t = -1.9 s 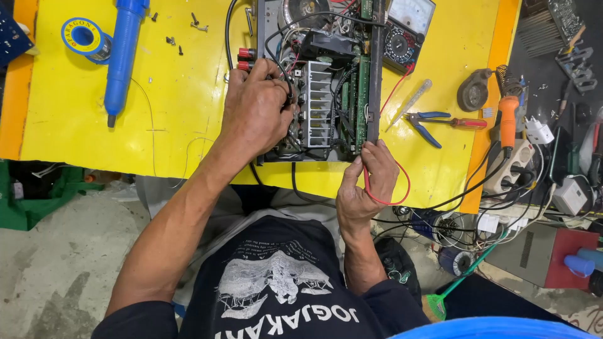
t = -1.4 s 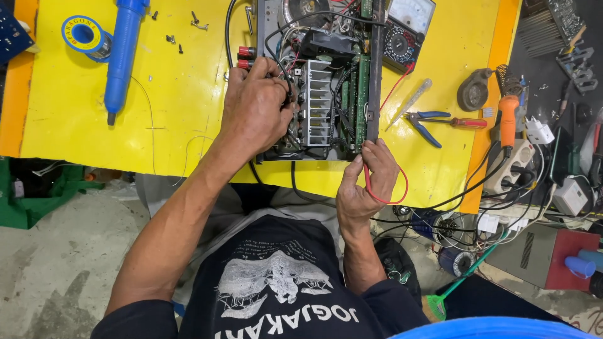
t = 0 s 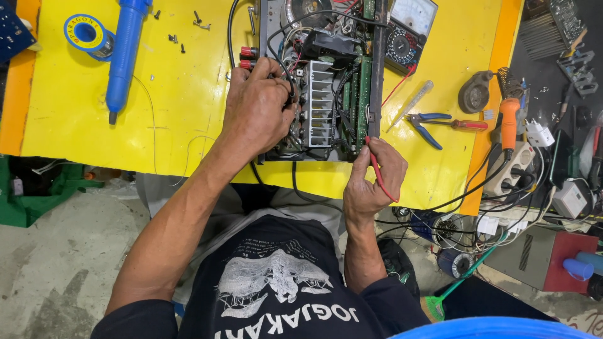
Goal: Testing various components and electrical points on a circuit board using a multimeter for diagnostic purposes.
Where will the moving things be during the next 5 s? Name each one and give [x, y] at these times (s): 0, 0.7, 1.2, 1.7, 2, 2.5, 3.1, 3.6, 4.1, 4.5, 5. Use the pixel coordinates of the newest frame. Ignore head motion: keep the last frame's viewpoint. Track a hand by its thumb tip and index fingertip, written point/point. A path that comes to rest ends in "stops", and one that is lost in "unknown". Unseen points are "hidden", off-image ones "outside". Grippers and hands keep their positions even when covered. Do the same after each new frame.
red multimeter probe: [373, 160] [370, 161] [371, 161] [370, 159] [372, 156] [373, 156] [373, 154] [372, 153] [372, 148] stops
right hand: [367, 148]/[371, 143] [365, 146]/[367, 143] [365, 146]/[370, 143] [366, 145]/[368, 141] [366, 142]/[370, 137] [367, 141]/[370, 138] [367, 141]/[370, 137] [365, 140]/[368, 137] [367, 136]/[370, 131] stops

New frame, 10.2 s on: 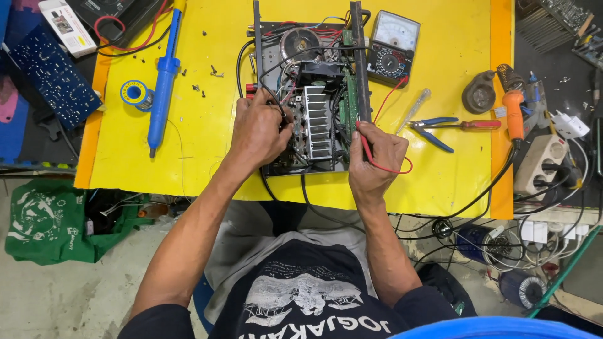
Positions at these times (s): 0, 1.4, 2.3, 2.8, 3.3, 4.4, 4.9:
red multimeter probe: [364, 141] [366, 124] [368, 120] [366, 118] [366, 114] [364, 110] [366, 107]
right hand: [354, 131]/[358, 126] [357, 117]/[358, 110] [356, 113]/[359, 105] [356, 112]/[358, 103] [355, 108]/[358, 98] [355, 102]/[356, 95] [356, 101]/[359, 93]

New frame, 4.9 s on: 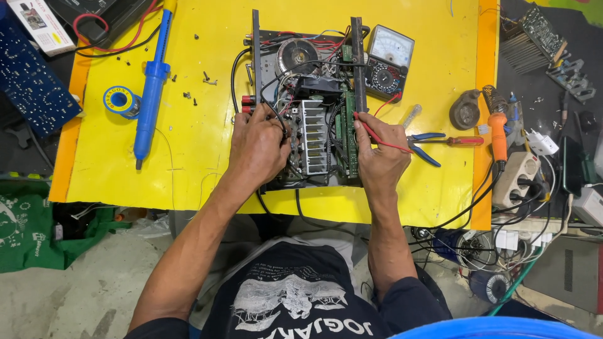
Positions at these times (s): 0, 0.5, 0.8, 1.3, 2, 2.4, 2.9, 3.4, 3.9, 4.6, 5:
red multimeter probe: [367, 129] [366, 128] [367, 128] [367, 129] [368, 129] [367, 128] [369, 127] [371, 130] [370, 130] [363, 148] [312, 170]
black multimeter probe: [281, 122] [281, 123] [281, 126] [280, 125] [281, 122] [284, 123] [284, 122] [283, 125] [274, 120] [263, 120] [271, 120]
left hand: [285, 143]/[283, 145] [286, 141]/[284, 143] [288, 141]/[286, 142] [284, 143]/[284, 143] [287, 144]/[285, 144] [292, 146]/[285, 145] [294, 137]/[285, 145] [301, 137]/[295, 140] [296, 132]/[297, 128] [284, 128]/[281, 125] [285, 134]/[283, 130]
right hand: [358, 122]/[361, 115] [358, 120]/[360, 114] [358, 120]/[359, 114] [358, 121]/[360, 115] [359, 120]/[360, 115] [358, 120]/[361, 115] [360, 121]/[363, 112] [361, 121]/[363, 116] [361, 121]/[361, 116] [353, 137]/[353, 132] [303, 162]/[304, 160]

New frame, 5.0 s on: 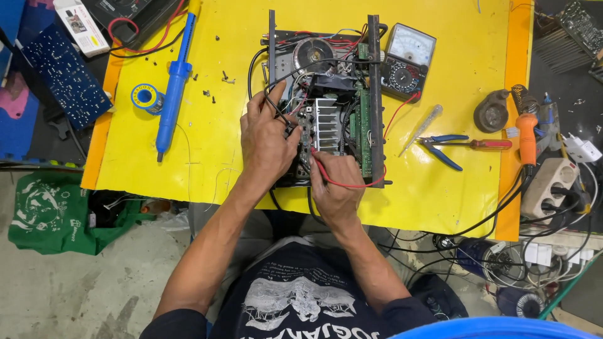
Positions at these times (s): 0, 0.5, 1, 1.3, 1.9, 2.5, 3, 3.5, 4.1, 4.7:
red multimeter probe: [320, 167] [306, 158] stops
right hand: [312, 159]/[313, 156] [304, 152]/[304, 144] stops

